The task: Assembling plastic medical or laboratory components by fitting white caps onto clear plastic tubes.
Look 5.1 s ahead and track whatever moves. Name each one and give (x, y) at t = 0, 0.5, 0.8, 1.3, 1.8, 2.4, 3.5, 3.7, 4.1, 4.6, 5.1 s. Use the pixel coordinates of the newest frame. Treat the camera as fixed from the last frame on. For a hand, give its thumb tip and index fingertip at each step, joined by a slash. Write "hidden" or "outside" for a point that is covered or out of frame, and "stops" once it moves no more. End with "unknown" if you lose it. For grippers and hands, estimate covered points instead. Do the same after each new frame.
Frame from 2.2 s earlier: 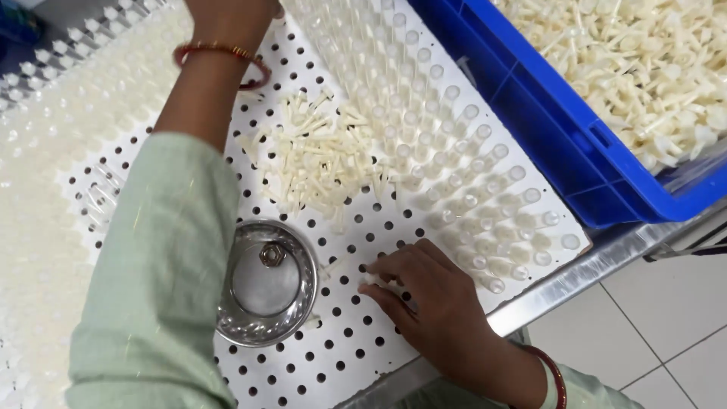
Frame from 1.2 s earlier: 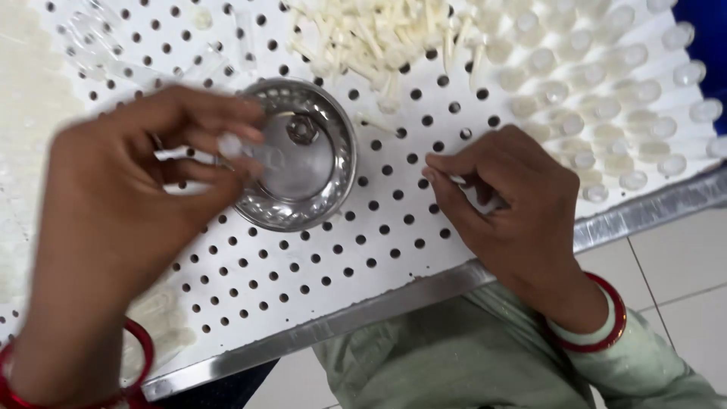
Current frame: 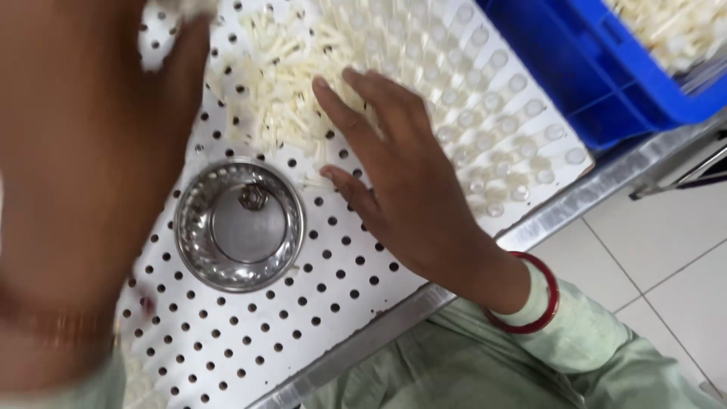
clear plastic tube: hidden hidden hidden hidden hidden (100, 218) (227, 211) (226, 256) (273, 313) (236, 212) hidden
white stemmed cap: hidden hidden hidden hidden hidden hidden (354, 249) (341, 260) (326, 295) (266, 184) hidden
clear plastic tube: hidden hidden hidden hidden hidden hidden hidden hidden (210, 178) (180, 189) (159, 197)
pile of white stemmed caps: (282, 85) (278, 104) (265, 108) (246, 123) (254, 110) stops
left hand: (190, 70)/(175, 56) outside outside (202, 78)/(217, 65) (100, 192)/(96, 155) (129, 213)/(100, 161) (224, 219)/(227, 196) (230, 263)/(226, 240) (271, 329)/(263, 308) (241, 209)/(225, 199) outside
right hand: (319, 172)/(317, 94) (277, 170)/(293, 74) (259, 149)/(273, 66) (243, 103)/(251, 30) (360, 207)/(324, 157) (363, 254)/(348, 250) (368, 259)/(366, 249) (367, 261)/(364, 256) (361, 285)/(349, 289) (340, 248)/(328, 212) (343, 244)/(333, 210)

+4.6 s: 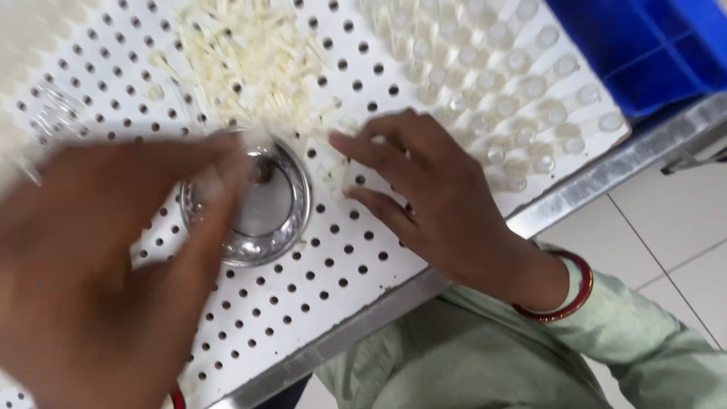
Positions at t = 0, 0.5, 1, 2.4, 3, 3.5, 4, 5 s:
clear plastic tube: (175, 149) (159, 159) (147, 167) (279, 235) (234, 58) hidden hidden hidden
white stemmed cap: hidden hidden (314, 182) (352, 241) (277, 35) hidden hidden hidden
left hand: (233, 166)/(214, 153) outside (131, 145)/(116, 138) (286, 246)/(282, 220) (245, 72)/(228, 43) outside outside (237, 205)/(230, 177)
right hand: (344, 213)/(331, 173) (348, 209)/(336, 172) (327, 208)/(324, 189) (362, 243)/(365, 237) (349, 154)/(318, 99) (349, 143)/(321, 117) (394, 202)/(376, 187) (364, 221)/(373, 214)

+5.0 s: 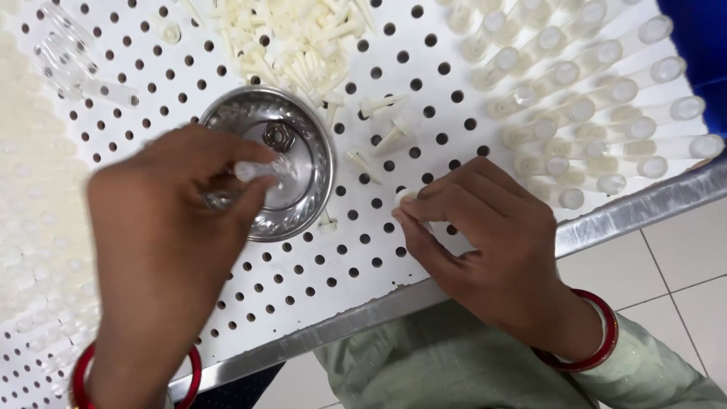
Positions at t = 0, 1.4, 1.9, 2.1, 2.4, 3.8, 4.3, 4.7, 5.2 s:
clear plastic tube: (111, 92) (111, 92) (111, 92) (90, 122) (110, 143) (328, 218) hidden hidden hidden
white stemmed cap: hidden hidden (440, 212) (428, 207) (429, 195) (388, 214) hidden hidden hidden
right hand: (401, 214)/(415, 209) (443, 192)/(427, 160) (427, 216)/(441, 213) (429, 209)/(440, 210) (432, 197)/(442, 196) (410, 222)/(412, 224) (413, 168)/(395, 137) (412, 179)/(388, 151) (399, 176)/(389, 163)

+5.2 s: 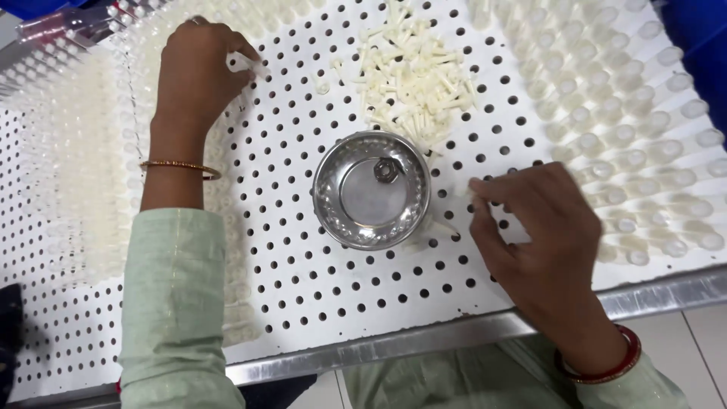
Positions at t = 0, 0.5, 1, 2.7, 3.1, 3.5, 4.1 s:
clear plastic tube: (248, 65) (367, 191) (379, 165) hidden hidden hidden hidden
white stemmed cap: (469, 191) (488, 193) (483, 213) hidden hidden hidden hidden
clear plastic tube: hidden (322, 82) (322, 82) hidden (270, 82) (369, 188) (436, 216)
white stemmed cap: hidden hidden hidden hidden hidden (509, 249) (495, 230)
left hand: (249, 78)/(253, 60) (372, 197)/(392, 189) (395, 178)/(398, 155) (295, 36)/(274, 22) (274, 87)/(258, 72) (357, 192)/(365, 172) (418, 212)/(422, 197)
right hand: (481, 203)/(479, 188) (492, 200)/(503, 195) (492, 226)/(500, 217) (507, 251)/(517, 252) (511, 256)/(522, 263) (517, 247)/(525, 251) (504, 237)/(511, 235)

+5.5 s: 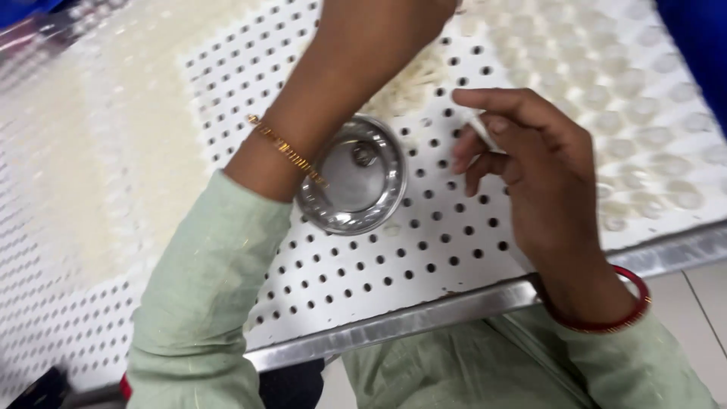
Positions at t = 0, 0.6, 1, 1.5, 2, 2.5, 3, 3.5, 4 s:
clear plastic tube: hidden hidden hidden hidden (334, 190) (362, 206) (376, 247) (380, 264) (393, 267)
white stemmed cap: (475, 123) (447, 174) (448, 175) (453, 173) (474, 218) (467, 218) (431, 251) (446, 268) (443, 265)
left hand: (404, 28)/(384, 16) (208, 100)/(191, 91) (203, 79)/(172, 80) (178, 80)/(178, 70) (336, 198)/(340, 181) (371, 217)/(376, 190) (381, 268)/(375, 239) (385, 286)/(377, 260) (404, 275)/(396, 247)
right hand: (493, 119)/(460, 97) (435, 176)/(450, 172) (439, 176)/(451, 175) (439, 178)/(452, 179) (487, 220)/(491, 221) (486, 231)/(495, 223) (451, 261)/(462, 260) (466, 270)/(474, 270) (462, 264)/(467, 263)

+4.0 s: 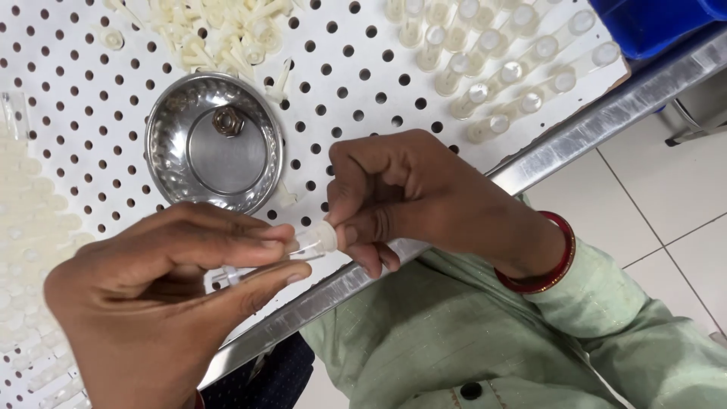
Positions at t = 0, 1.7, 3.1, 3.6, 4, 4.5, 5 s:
clear plastic tube: hidden hidden (194, 116) (251, 190) (205, 45) hidden hidden
white stemmed cap: hidden hidden (306, 132) (302, 184) (255, 32) hidden hidden
left hand: (290, 260)/(266, 233) outside (197, 128)/(194, 99) (259, 197)/(250, 170) (243, 45)/(218, 19) outside outside
right hand: (346, 229)/(352, 226) (322, 127)/(292, 93) (315, 138)/(331, 133) (328, 172)/(315, 173) (348, 133)/(335, 45) (353, 139)/(326, 106) unknown

